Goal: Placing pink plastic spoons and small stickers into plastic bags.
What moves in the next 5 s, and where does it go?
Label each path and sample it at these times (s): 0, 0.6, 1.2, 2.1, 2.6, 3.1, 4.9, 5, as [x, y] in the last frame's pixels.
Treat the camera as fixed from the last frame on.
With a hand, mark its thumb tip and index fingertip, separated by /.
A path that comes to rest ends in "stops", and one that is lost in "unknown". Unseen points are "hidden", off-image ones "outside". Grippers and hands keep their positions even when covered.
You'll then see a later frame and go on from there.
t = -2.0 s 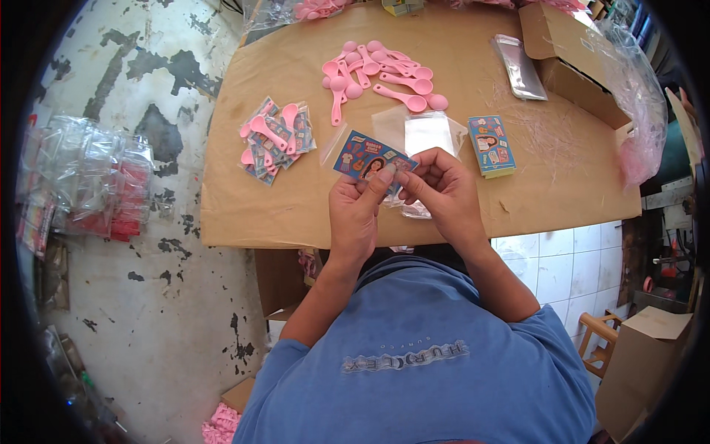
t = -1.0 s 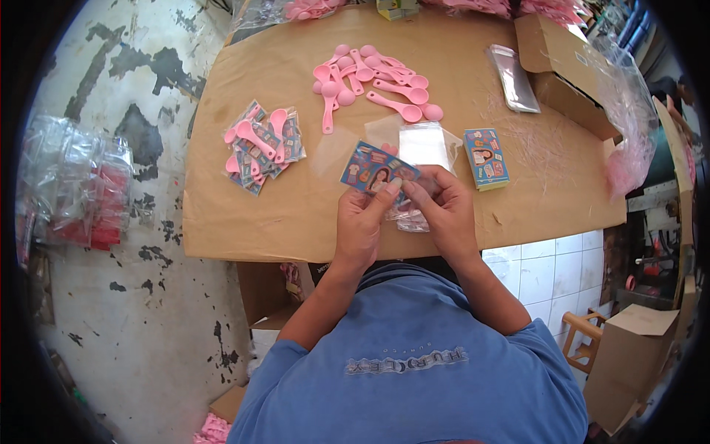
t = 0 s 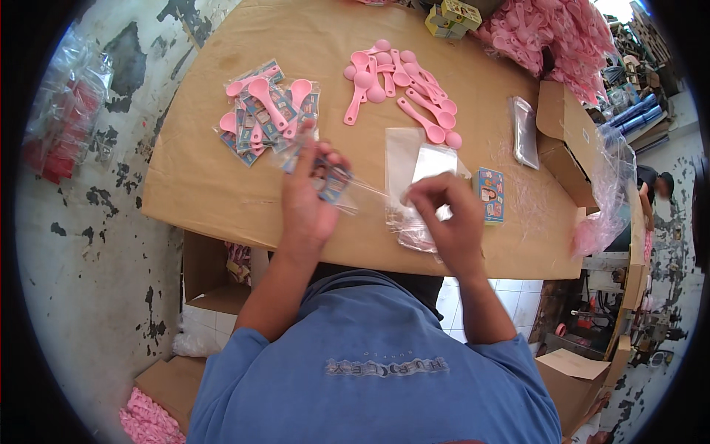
blue illustrated sticker card: [318, 172] [314, 211] [297, 158] [352, 178] [368, 197] [382, 219] stops
clear plastic bag: [322, 178] [324, 217] [313, 161] [363, 190] [375, 208] [387, 204] [379, 220] [380, 220]
pink plastic spoon: [424, 122] [406, 99] [438, 171] [352, 162] [368, 179] [391, 189] [383, 195] [384, 196]
left hand: [306, 140]/[315, 120] [297, 181]/[314, 164] [258, 141]/[284, 113] [345, 144]/[364, 126] [364, 154]/[391, 149] [394, 200]/[397, 168] [373, 200]/[378, 186] [373, 201]/[378, 186]
right hand: [411, 193]/[415, 186] [400, 106]/[393, 94] [483, 176]/[480, 172] [385, 201]/[409, 171] [410, 205]/[396, 183] [401, 214]/[411, 176] [409, 198]/[403, 194] [409, 198]/[403, 193]

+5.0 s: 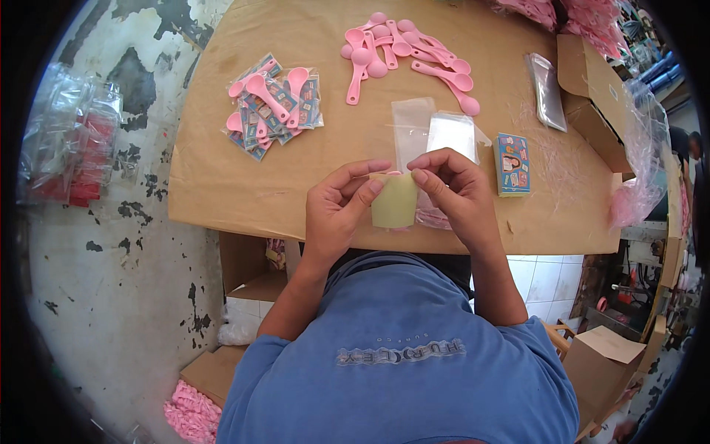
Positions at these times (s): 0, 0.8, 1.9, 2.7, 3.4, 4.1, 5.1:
blue illustrated sticker card: [394, 200] [404, 199] [291, 94] stops
clear plastic bag: [394, 199] [404, 199] [292, 92] stops
pink plastic spoon: [395, 173] [404, 182] [286, 88] stops
blue illustrated sticker card: [513, 163] [513, 163] [513, 163] [513, 162] [438, 183] [405, 172] [365, 174]
clear plastic bag: hidden hidden hidden [377, 175] [369, 161] [404, 177] [370, 177]
left hand: [380, 181]/[386, 164] [391, 206]/[389, 175] [279, 129]/[281, 110] [378, 178]/[383, 163] [372, 157]/[377, 139] [403, 173]/[410, 151] [370, 155]/[372, 114]
right hand: [419, 174]/[414, 169] [417, 196]/[428, 161] [439, 184]/[443, 176] [519, 168]/[532, 174] [456, 190]/[451, 187] [433, 186]/[434, 178] [386, 185]/[406, 184]

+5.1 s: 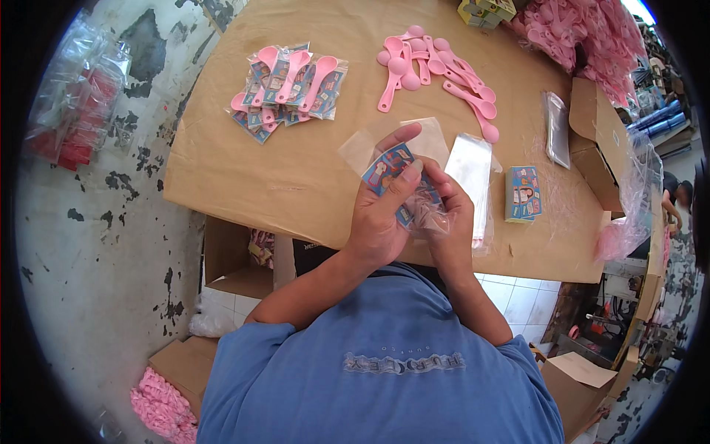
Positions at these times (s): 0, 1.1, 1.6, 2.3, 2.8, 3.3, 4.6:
blue illustrated sticker card: [402, 184] [343, 192] [350, 195] [340, 188] [345, 194] [344, 131] [426, 190]
clear plastic bag: [397, 186] [343, 195] [349, 195] [339, 188] [341, 194] [354, 141] [427, 206]
pink plastic spoon: [473, 100] hidden hidden [465, 168] [463, 196] [432, 196] [422, 176]
left hand: [408, 166]/[411, 126] [339, 168]/[362, 159] [350, 171]/[372, 167] [334, 163]/[358, 156] [333, 164]/[356, 157] [304, 109]/[333, 86] [434, 169]/[447, 158]
right hand: [408, 196]/[426, 198] [448, 94]/[446, 81] [472, 98]/[467, 84] [506, 192]/[508, 188] [497, 225]/[499, 219] [473, 219]/[477, 213] [445, 209]/[438, 194]

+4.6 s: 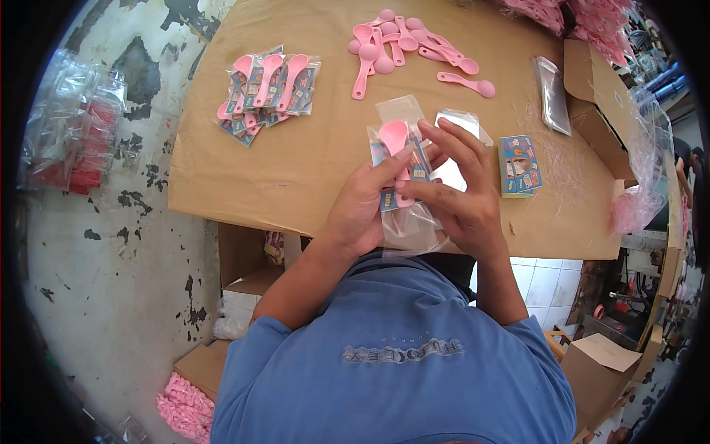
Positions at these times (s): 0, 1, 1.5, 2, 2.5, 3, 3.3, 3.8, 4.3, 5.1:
blue illustrated sticker card: [399, 172] [407, 213] [408, 214] [411, 212] [399, 199] [406, 198] [409, 204] [405, 197] [294, 95] [303, 94]
clear plastic bag: [404, 189] [412, 194] [411, 193] [414, 193] [402, 180] [406, 195] [409, 204] [405, 197] [295, 93] [303, 92]
pink plastic spoon: [398, 159] hidden hidden hidden [403, 171] [407, 172] [412, 176] [407, 175] [292, 86] [299, 87]
clear plastic bag: [401, 113] [401, 113] [401, 113] [401, 113] [401, 113] [401, 113] [401, 113] [401, 113] [401, 113] [395, 186]
left hand: [405, 149]/[426, 137] [417, 195]/[414, 146] [415, 192]/[413, 152] [419, 193]/[419, 147] [395, 171]/[402, 155] [393, 173]/[399, 160] [383, 183]/[387, 178] [401, 195]/[400, 168] [278, 119]/[277, 89] [387, 161]/[396, 171]
right hand: [425, 190]/[409, 175] [439, 159]/[441, 142] [523, 129]/[530, 117] [450, 156]/[453, 141] [540, 157]/[545, 147] [436, 174]/[429, 165] [446, 189]/[432, 188] [422, 194]/[431, 181] [427, 180]/[432, 166] [410, 209]/[415, 192]

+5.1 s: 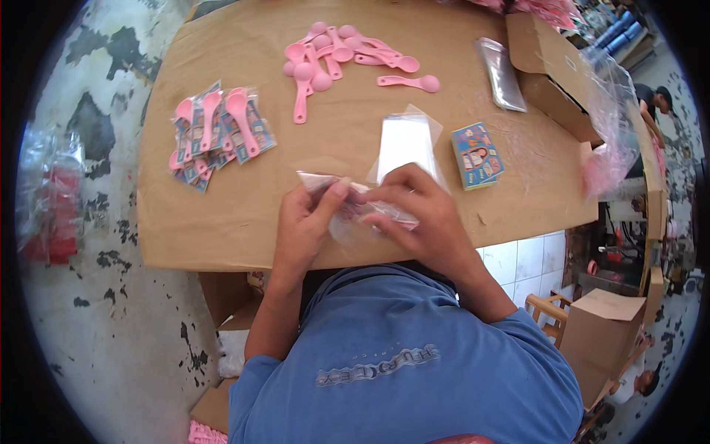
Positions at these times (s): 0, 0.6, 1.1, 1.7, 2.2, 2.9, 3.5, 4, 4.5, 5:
blue illustrated sticker card: [477, 153] [496, 145] [401, 202] [372, 200] [347, 196] [322, 208] [265, 205] [290, 213] [291, 215] [270, 203]
clear plastic bag: [355, 203] [331, 184] [332, 183] [340, 188] [334, 176] [343, 203] [279, 207] [302, 218] [302, 217] [295, 191]
pink plastic spoon: [412, 82] [412, 82] [412, 82] [412, 82] [412, 82] [412, 82] [412, 82] [408, 81] [434, 80] [397, 201]
left hand: [343, 181]/[354, 187] [329, 178]/[334, 164] [334, 172]/[337, 151] [348, 181]/[353, 165] [356, 177]/[348, 142] [328, 182]/[334, 145] [248, 179]/[258, 163] [275, 184]/[288, 169] [271, 186]/[284, 171] [225, 170]/[241, 139]
right hand: [373, 225]/[375, 207] [500, 150]/[502, 151] [414, 197]/[404, 195] [401, 200]/[399, 189] [380, 198]/[377, 190] [359, 212]/[375, 211] [495, 184]/[483, 174] [406, 84]/[395, 73] [434, 83]/[421, 67] [444, 199]/[444, 193]

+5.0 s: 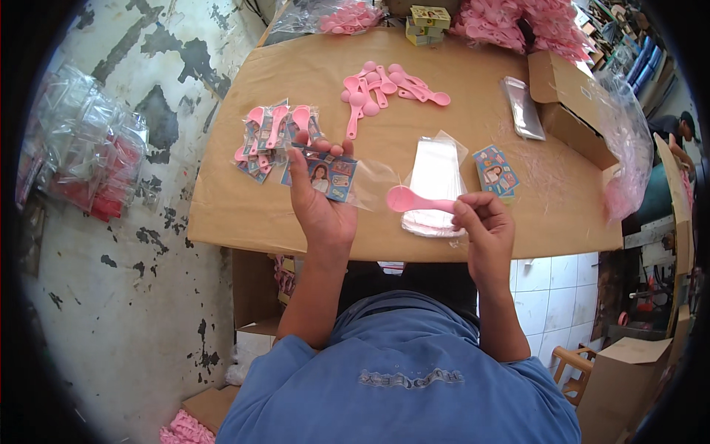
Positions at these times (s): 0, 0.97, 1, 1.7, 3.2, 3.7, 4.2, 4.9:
blue illustrated sticker card: [319, 174] [365, 217] [365, 220] [370, 229] [372, 233] [369, 236] [369, 234] [367, 228]
clear plastic bag: [338, 178] [377, 228] [377, 231] [379, 241] [380, 243] [377, 245] stops
pink plastic spoon: [422, 203] [362, 215] [361, 217] stops
left hand: [287, 153]/[303, 135] [353, 197]/[368, 182] [349, 199]/[364, 184] [357, 210]/[369, 200] [364, 207]/[376, 198] [360, 209]/[372, 199] stops
right hand: [461, 204]/[462, 200] [426, 291]/[421, 279] [424, 301]/[417, 291] [449, 214]/[453, 211] [432, 201]/[439, 197] [428, 201]/[435, 196] [423, 201]/[430, 195] [410, 201]/[417, 194]

